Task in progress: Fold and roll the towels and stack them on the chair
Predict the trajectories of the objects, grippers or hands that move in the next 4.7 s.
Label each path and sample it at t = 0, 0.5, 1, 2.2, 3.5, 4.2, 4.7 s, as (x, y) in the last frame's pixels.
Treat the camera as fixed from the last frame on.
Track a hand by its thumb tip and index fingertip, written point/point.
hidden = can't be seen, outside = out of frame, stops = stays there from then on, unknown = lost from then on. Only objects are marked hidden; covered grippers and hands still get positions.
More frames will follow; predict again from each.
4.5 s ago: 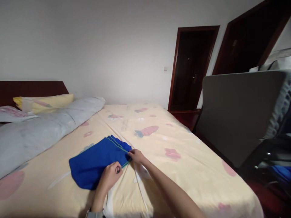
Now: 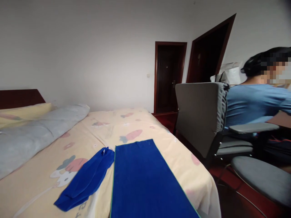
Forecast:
blue towel with green trim: hidden (142, 167) (138, 162) (137, 156) (145, 211) outside (147, 207)

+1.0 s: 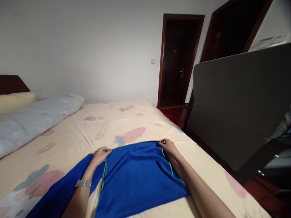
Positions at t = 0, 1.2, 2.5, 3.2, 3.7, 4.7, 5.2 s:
blue towel with green trim: (139, 177) (138, 171) hidden hidden hidden (143, 173) (141, 204)
right hand: (159, 143)/(159, 143) (160, 135)/(160, 137) unknown

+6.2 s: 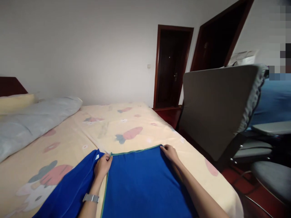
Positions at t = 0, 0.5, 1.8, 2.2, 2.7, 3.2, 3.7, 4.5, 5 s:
blue towel with green trim: (143, 183) (144, 186) (144, 186) (144, 186) (144, 186) (144, 186) (143, 184) (142, 178) (142, 176)
left hand: (111, 156)/(111, 158) (108, 162)/(109, 160) outside/(133, 217) (136, 192)/(138, 178) (130, 192)/(128, 176) outside outside (109, 203)/(108, 203) (109, 201)/(109, 202)
right hand: (162, 146)/(162, 149) (168, 151)/(170, 150) outside/(167, 199) (148, 192)/(143, 176) (166, 163)/(166, 154) outside/(161, 216) (178, 213)/(168, 210) (176, 183)/(180, 186) (176, 181)/(176, 183)

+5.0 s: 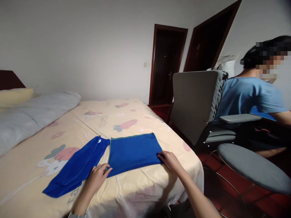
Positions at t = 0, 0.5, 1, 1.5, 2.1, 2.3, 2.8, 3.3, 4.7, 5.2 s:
left hand: (111, 167)/(110, 169) (132, 178)/(137, 167) (116, 177)/(120, 170) (111, 176)/(116, 171) (128, 172)/(135, 165) (116, 176)/(123, 168) (109, 177)/(113, 170) (108, 164)/(110, 162) (116, 164)/(119, 159) (118, 167)/(126, 160)
right hand: (159, 155)/(159, 156) (135, 180)/(132, 168) (161, 165)/(157, 157) (162, 163)/(158, 159) (143, 170)/(136, 164) (158, 165)/(151, 160) (163, 163)/(158, 157) (161, 150)/(159, 152) (154, 151)/(151, 149) (148, 159)/(142, 155)

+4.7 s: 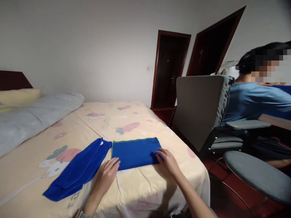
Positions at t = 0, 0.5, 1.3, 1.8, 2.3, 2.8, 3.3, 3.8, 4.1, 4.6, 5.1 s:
left hand: (118, 167)/(122, 162) (121, 170)/(128, 163) (134, 167)/(138, 160) (111, 173)/(119, 165) (108, 172)/(115, 166) (111, 165)/(114, 162) (113, 156)/(111, 154) (111, 162)/(110, 160) (127, 167)/(131, 161) (118, 168)/(125, 163) (127, 165)/(131, 159)
right hand: (157, 155)/(155, 153) (152, 164)/(145, 159) (139, 167)/(134, 160) (166, 160)/(160, 156) (166, 160)/(161, 156) (166, 157)/(161, 154) (161, 148)/(161, 146) (166, 153)/(165, 150) (150, 161)/(146, 155) (159, 160)/(154, 155) (148, 163)/(144, 153)

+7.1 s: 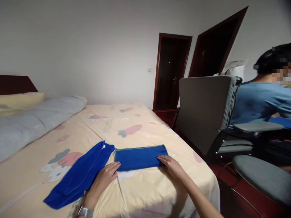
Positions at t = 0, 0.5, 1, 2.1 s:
blue towel with green trim: (141, 157) (142, 165) (141, 162) (140, 160)
left hand: (115, 170)/(122, 164) (115, 179)/(119, 173) (115, 163)/(115, 160) (114, 168)/(121, 161)
right hand: (167, 165)/(156, 157) (175, 170)/(167, 163) (169, 155)/(167, 149) (170, 161)/(162, 154)

